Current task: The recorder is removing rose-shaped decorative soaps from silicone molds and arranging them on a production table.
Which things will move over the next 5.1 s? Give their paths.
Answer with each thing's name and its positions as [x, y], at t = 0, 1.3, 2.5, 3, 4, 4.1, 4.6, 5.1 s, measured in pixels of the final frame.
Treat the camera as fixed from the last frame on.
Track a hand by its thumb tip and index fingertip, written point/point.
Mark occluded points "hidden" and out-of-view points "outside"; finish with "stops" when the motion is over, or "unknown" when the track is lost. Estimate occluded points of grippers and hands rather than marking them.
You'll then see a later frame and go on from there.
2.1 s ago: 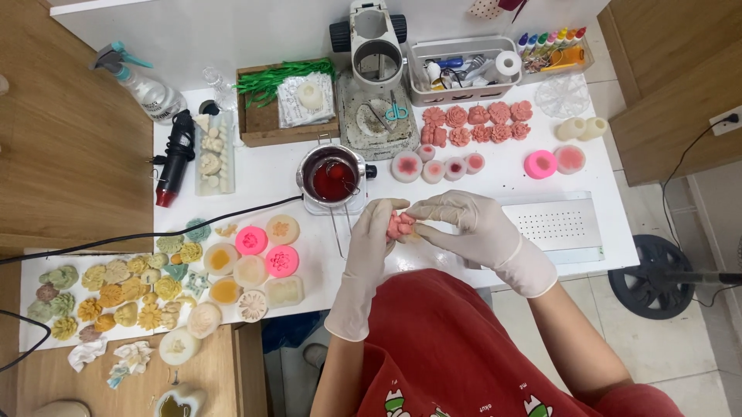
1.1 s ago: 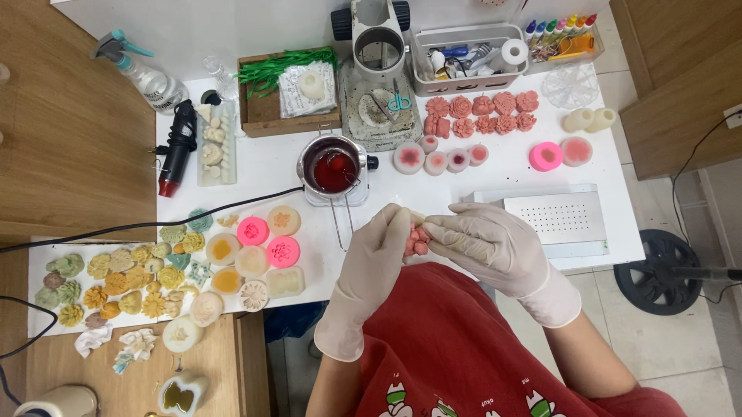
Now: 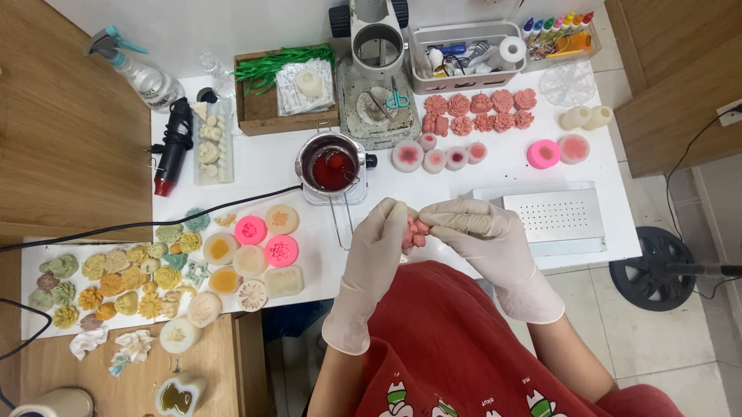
pink figure-shaped soap: [415, 233] [440, 225] [536, 125] stops
cream oblong silicone mold: [413, 215] [420, 209] [415, 200] [408, 225] [366, 224] [326, 236] [248, 307] [203, 349]
left hand: [400, 209]/[416, 227] [424, 214]/[436, 214] [429, 205]/[426, 205] [414, 241]/[394, 216] [372, 247]/[372, 206] [333, 254]/[333, 216] [216, 306]/[186, 318] [219, 328]/[190, 362]
right hand: [437, 236]/[430, 218] [442, 237]/[447, 198] [536, 135]/[539, 100] [552, 130]/[557, 89] [543, 149]/[552, 124] [543, 146]/[547, 127] [531, 139]/[530, 128] [516, 134]/[515, 120]

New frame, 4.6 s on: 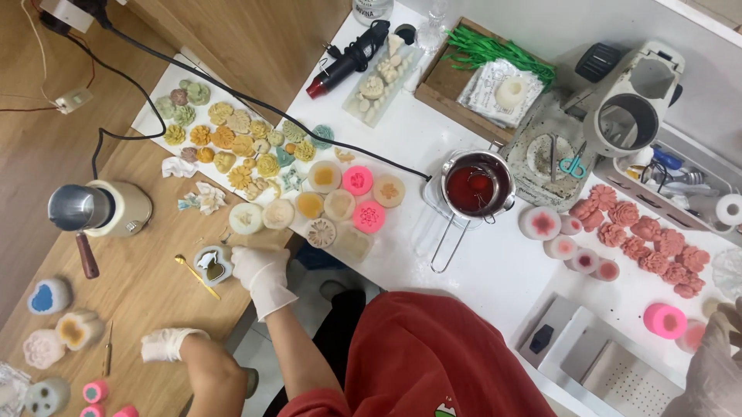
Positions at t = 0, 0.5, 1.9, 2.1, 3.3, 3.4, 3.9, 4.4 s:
cream oblong silicone mold: [336, 249] [267, 237] hidden hidden hidden hidden hidden hidden
wide translucent round mold with pink soap: [693, 336] hidden [715, 315] [725, 337] [609, 330] [599, 332] [563, 342] [644, 326]
left hand: [304, 223]/[275, 213] [287, 231]/[251, 241] [594, 354]/[601, 348] [582, 341]/[592, 327] [635, 343]/[640, 325] [625, 343]/[627, 324] [579, 331]/[584, 322] [570, 288]/[554, 277]
right hand: [720, 316]/[730, 304] [705, 297]/[718, 282] [705, 324]/outside [727, 333]/outside [650, 355]/[646, 327] [630, 347]/[622, 328] [583, 345]/[580, 337] [658, 334]/[657, 329]

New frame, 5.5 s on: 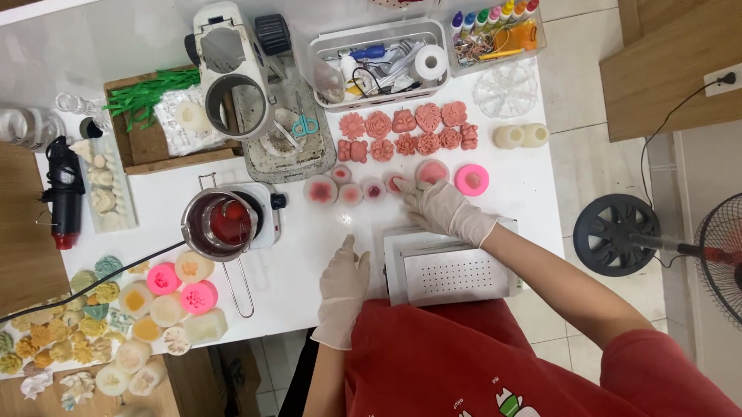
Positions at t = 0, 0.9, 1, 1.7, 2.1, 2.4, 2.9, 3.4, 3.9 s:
translucent cylindrical silicone mold: [350, 195] [354, 190] [355, 195] [360, 231] [346, 256] stops
small translucent mold with dark red center: [373, 189] [373, 189] [373, 189] [373, 189] [373, 189] [375, 190] [363, 190] [348, 196] [348, 196]
left hand: [366, 255]/[349, 235] [366, 221]/[349, 183] [363, 211]/[356, 173] [363, 243]/[349, 222] [352, 268]/[336, 248] [359, 273]/[328, 244] [354, 274]/[324, 244] [352, 274]/[323, 243] [349, 270]/[330, 245]
right hand: [413, 214]/[401, 188] [463, 206]/[466, 181] [472, 207]/[478, 186] [459, 199]/[483, 165] [438, 196]/[466, 153] [372, 208]/[375, 175] [357, 195]/[367, 171] [375, 200]/[384, 163] [390, 180]/[395, 173]

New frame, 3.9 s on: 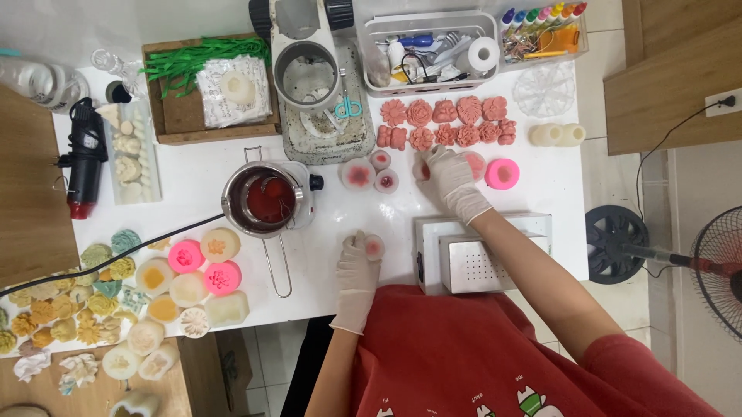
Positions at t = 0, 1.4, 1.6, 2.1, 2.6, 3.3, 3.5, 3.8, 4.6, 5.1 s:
wide translucent round mold with pink soap: [473, 166] [423, 190] [413, 189] [418, 199] stops
hot pink round mold with soap: [502, 174] [502, 174] [502, 174] [496, 174] [437, 165] [442, 171] stops
translucent cylindrical silicone mold: [372, 247] [362, 254] [362, 253] [365, 252] [369, 254] [387, 234] [398, 230] [418, 233] [456, 198] [452, 192]
pink rosebud soap: hidden hidden hidden hidden hidden [387, 236] [398, 232] [418, 237] [460, 209] [457, 205]
small translucent mold with pink center: [423, 169] [402, 165] stops
left hand: [375, 257]/[359, 231] [374, 262]/[353, 238] [374, 262]/[353, 240] [376, 261]/[358, 238] [373, 257]/[362, 239] [408, 250]/[379, 217] [427, 245]/[392, 210] [429, 242]/[410, 210] [440, 209]/[446, 196] [431, 201]/[435, 187]
right hand: [423, 170]/[429, 164] [408, 194]/[424, 181] [395, 194]/[409, 186] [483, 190]/[513, 165] [424, 181]/[447, 160] [420, 182]/[425, 169] [429, 217]/[405, 210] [448, 228]/[422, 210] [481, 205]/[470, 191] [487, 200]/[465, 189]

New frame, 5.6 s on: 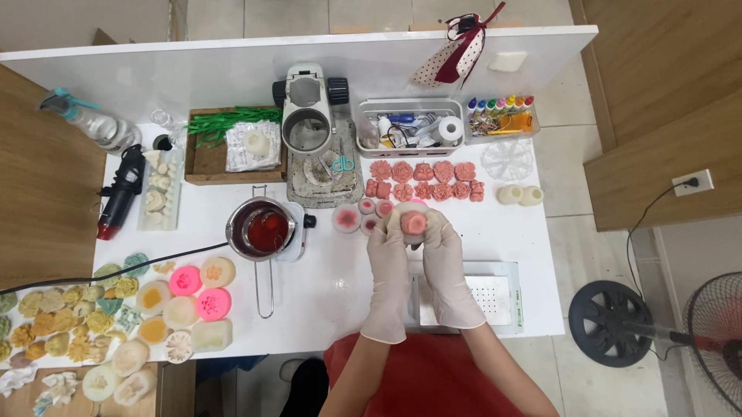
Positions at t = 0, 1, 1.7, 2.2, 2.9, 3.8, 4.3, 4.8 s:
translucent cylindrical silicone mold: [412, 215] [442, 226] [450, 218] [423, 209] [318, 254] [147, 368] [156, 359] [148, 352]
pink rosebud soap: [413, 224] [424, 254] [433, 241] [417, 240] [481, 230] [297, 223] [314, 218] [316, 216]
left hand: [391, 216]/[403, 213] [404, 222]/[426, 219] [420, 215]/[437, 205] [399, 215]/[416, 204] [299, 261]/[305, 245] [141, 366]/[144, 378] [148, 361]/[158, 372] [142, 355]/[150, 360]
right hand: [430, 216]/[413, 217] [452, 227]/[458, 211] [467, 217]/[457, 210] [415, 259]/[433, 231] [475, 243]/[481, 221] outside outside outside

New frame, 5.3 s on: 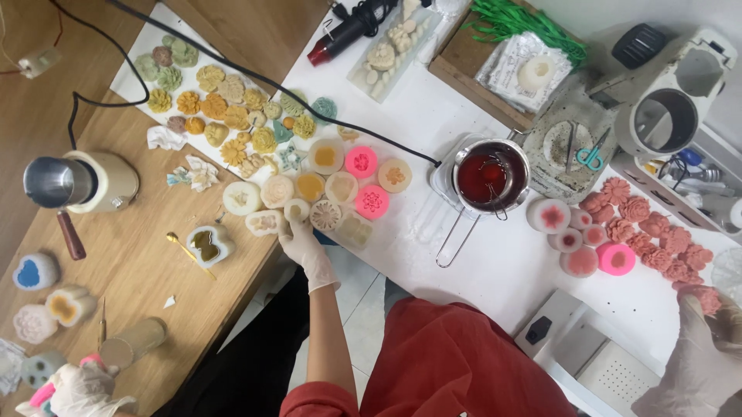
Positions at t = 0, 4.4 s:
translucent cylindrical silicone mold: [297, 211] [455, 277]
pink rosebud soap: [700, 299] [740, 276]
left hand: [294, 213]/[289, 212] [456, 376]/[440, 368]
right hand: [193, 337]/[203, 330] [729, 328]/outside

